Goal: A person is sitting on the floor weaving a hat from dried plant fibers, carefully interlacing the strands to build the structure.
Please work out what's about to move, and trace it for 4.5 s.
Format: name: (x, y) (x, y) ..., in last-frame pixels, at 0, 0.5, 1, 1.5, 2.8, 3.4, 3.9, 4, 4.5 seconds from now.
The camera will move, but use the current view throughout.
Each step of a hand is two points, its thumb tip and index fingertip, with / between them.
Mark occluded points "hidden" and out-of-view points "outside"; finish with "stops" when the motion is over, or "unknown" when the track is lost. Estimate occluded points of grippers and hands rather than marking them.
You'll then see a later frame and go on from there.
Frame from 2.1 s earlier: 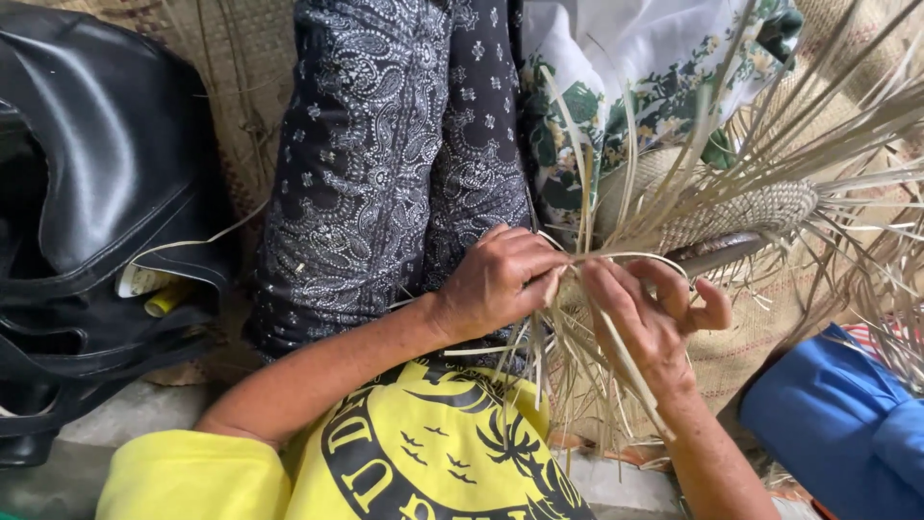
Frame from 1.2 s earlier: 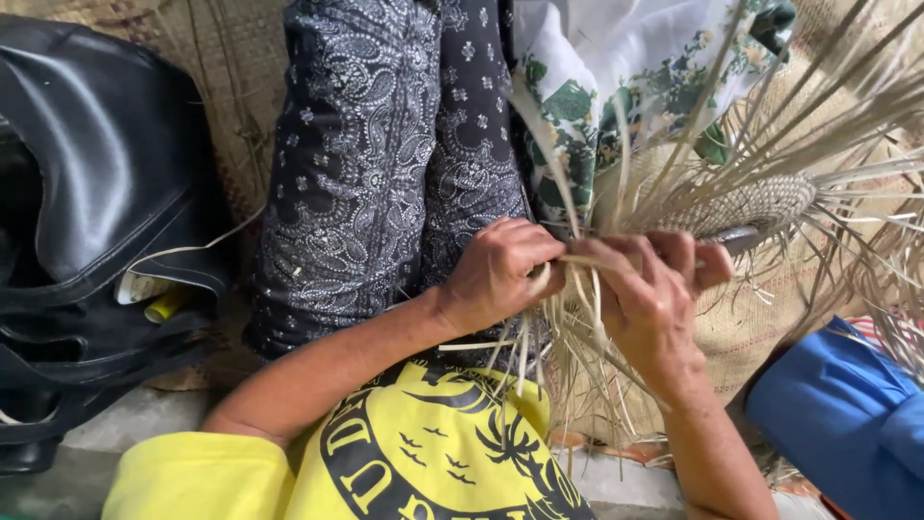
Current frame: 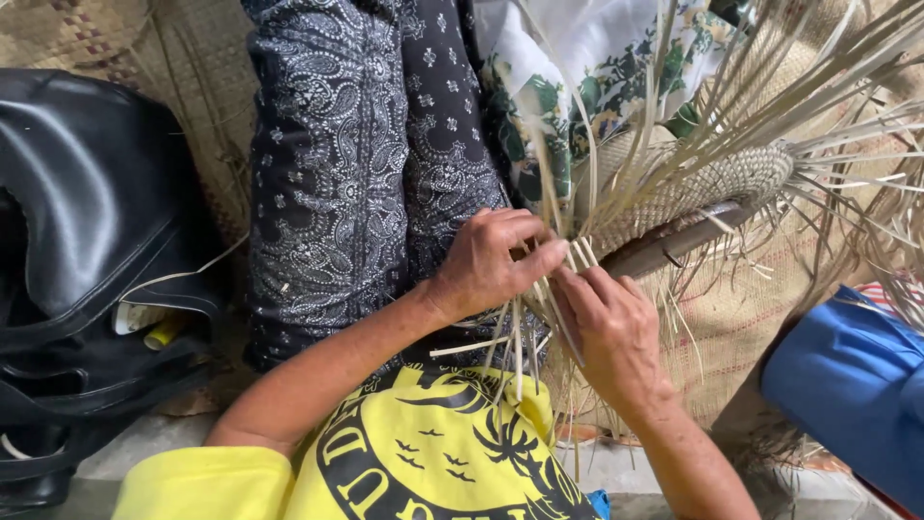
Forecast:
partly woven straw hat: (671, 202) (667, 198) (670, 218) (640, 202) (617, 197) (602, 195) (604, 193) (606, 194) (612, 194)
left hand: (564, 244)/(547, 254) (550, 231)/(538, 242) (549, 239)/(535, 251) (496, 266)/(564, 206) (499, 267)/(496, 258) (492, 283)/(500, 268) (499, 272)/(503, 261) (501, 272)/(503, 264) (508, 274)/(507, 267)
right hand: (567, 298)/(562, 279) (580, 385)/(576, 391) (583, 396)/(573, 396) (622, 329)/(642, 305) (522, 254)/(499, 246) (512, 270)/(488, 261) (526, 276)/(498, 269) (527, 269)/(501, 259) (516, 251)/(516, 252)

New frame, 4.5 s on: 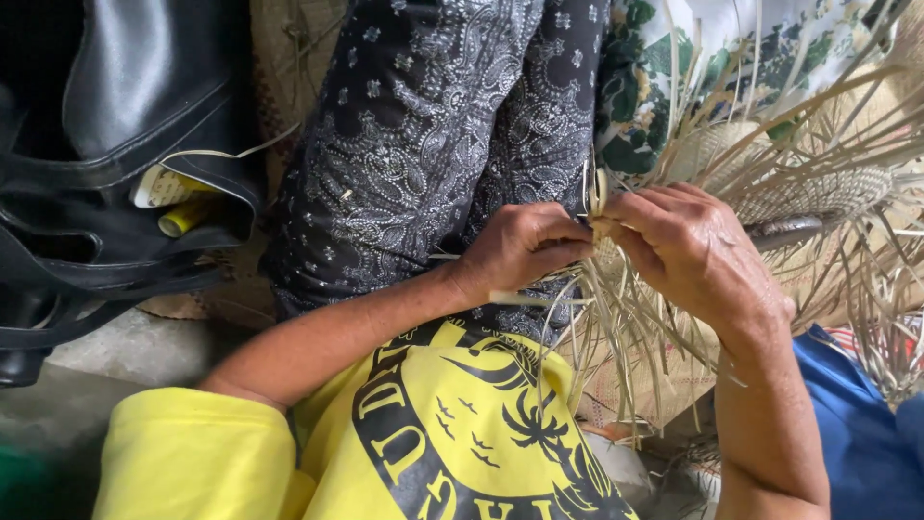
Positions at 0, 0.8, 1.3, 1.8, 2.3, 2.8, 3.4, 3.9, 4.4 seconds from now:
left hand: (584, 251)/(586, 244) (593, 253)/(599, 237) (599, 244)/(588, 236) (587, 250)/(590, 243) (591, 232)/(581, 234) (597, 242)/(589, 235) (596, 243)/(596, 227) (604, 238)/(607, 223) (594, 245)/(626, 226)
right hand: (610, 228)/(614, 230) (615, 261)/(603, 254) (626, 257)/(615, 246) (620, 248)/(612, 238) (628, 278)/(623, 280) (604, 253)/(622, 243) (614, 251)/(619, 253) (618, 244)/(617, 241) (618, 251)/(618, 252)

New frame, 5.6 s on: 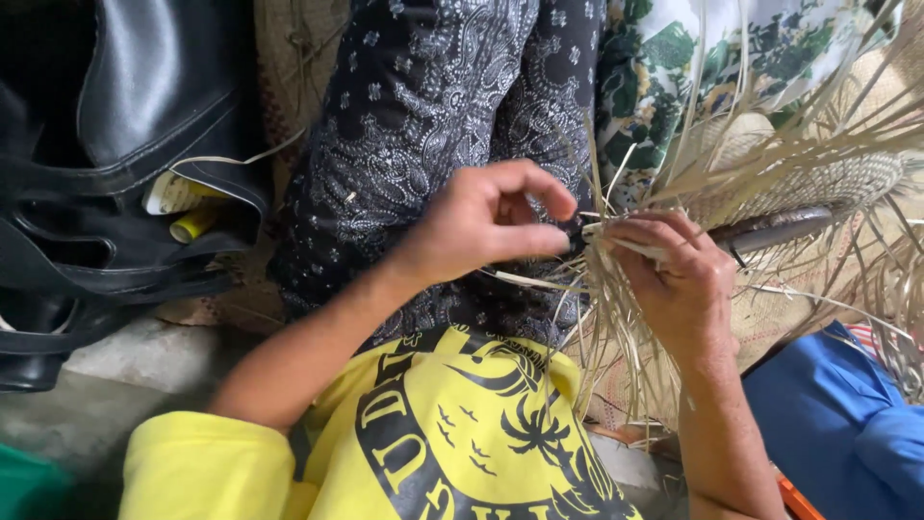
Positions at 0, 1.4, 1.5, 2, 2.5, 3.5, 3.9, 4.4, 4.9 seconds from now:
partly woven straw hat: (739, 188) (752, 188) (752, 186) (748, 186) (759, 181) (759, 186) (768, 200) (763, 200) (769, 192)
left hand: (560, 253)/(569, 218) (591, 238)/(599, 236) (588, 240)/(595, 242) (592, 237)/(598, 241) (599, 239)/(592, 231) (621, 247)/(611, 236) (611, 235)/(613, 230) (608, 241)/(597, 209) (556, 284)/(588, 204)
right hand: (610, 243)/(606, 231) (621, 239)/(614, 229) (614, 238)/(613, 221) (617, 258)/(606, 248) (633, 234)/(632, 226) (629, 277)/(611, 264) (631, 246)/(618, 216) (630, 251)/(608, 242) (684, 280)/(705, 255)

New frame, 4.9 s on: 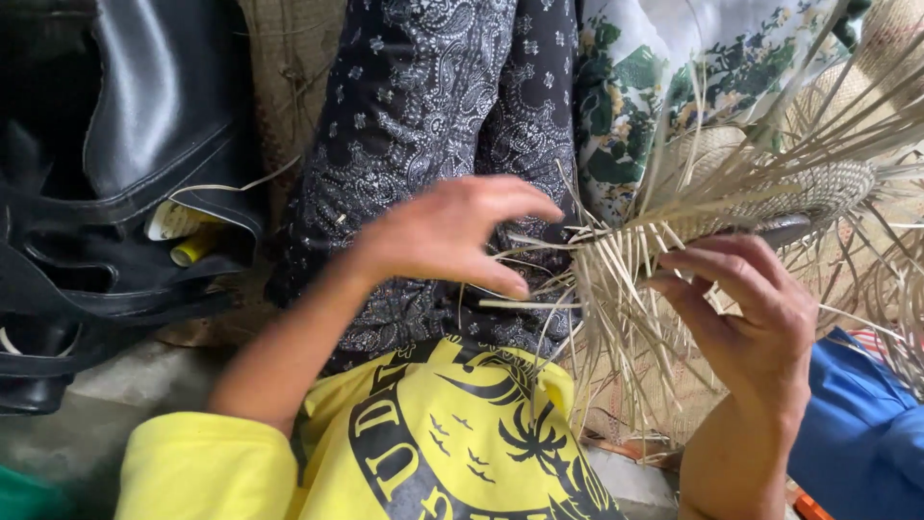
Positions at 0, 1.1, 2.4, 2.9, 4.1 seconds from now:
left hand: (531, 292)/(559, 217) (573, 254)/(586, 252) (605, 251)/(597, 231) (592, 254)/(563, 221) (569, 239)/(585, 233)
right hand: (654, 284)/(670, 260) (596, 252)/(598, 243) (605, 251)/(606, 240) (600, 260)/(594, 253) (604, 247)/(599, 235)

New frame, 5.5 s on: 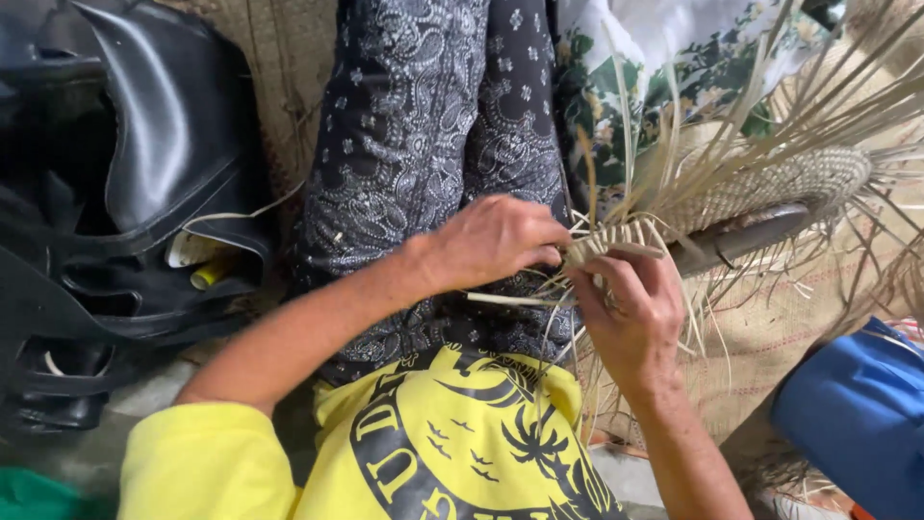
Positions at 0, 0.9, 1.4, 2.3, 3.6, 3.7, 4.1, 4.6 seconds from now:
partly woven straw hat: (719, 195) (737, 193) (747, 194) (761, 188) (749, 186) (747, 190) (767, 186) (727, 190)
left hand: (561, 250)/(558, 244) (550, 196)/(583, 173) (597, 255)/(610, 230) (654, 216)/(610, 227) (645, 227)/(618, 238) (633, 227)/(615, 234) (630, 229)/(614, 198) (591, 268)/(605, 229)
right hand: (576, 264)/(587, 265) (596, 270)/(601, 272) (596, 274)/(604, 274) (670, 274)/(668, 259) (628, 276)/(627, 259) (621, 294)/(620, 273) (745, 305)/(776, 278) (736, 280)/(741, 265)

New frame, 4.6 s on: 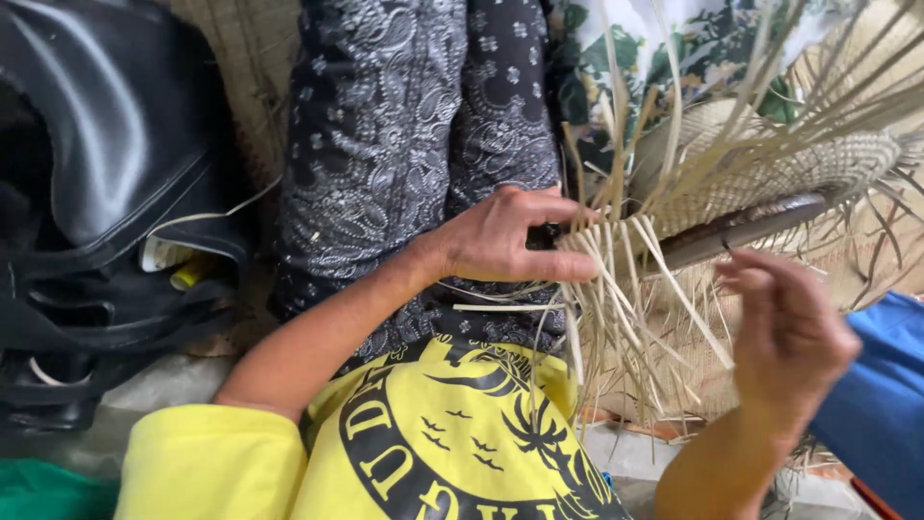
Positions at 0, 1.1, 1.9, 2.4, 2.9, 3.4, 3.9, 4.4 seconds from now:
partly woven straw hat: (729, 181) (662, 150) (663, 161) (686, 160) (687, 162) (698, 171) (717, 178) (728, 177)
left hand: (578, 269)/(597, 222) (532, 203)/(526, 203) (543, 224)/(543, 220) (557, 208)/(550, 206) (550, 218)/(554, 216) (556, 223)/(549, 226) (561, 229)/(553, 221) (549, 212)/(539, 226)
right hand: (739, 276)/(744, 260) (564, 200)/(566, 200) (569, 239)/(569, 225) (577, 247)/(593, 240) (588, 231)/(587, 230) (573, 226)/(565, 225) (582, 200)/(582, 203) (582, 194)/(580, 194)

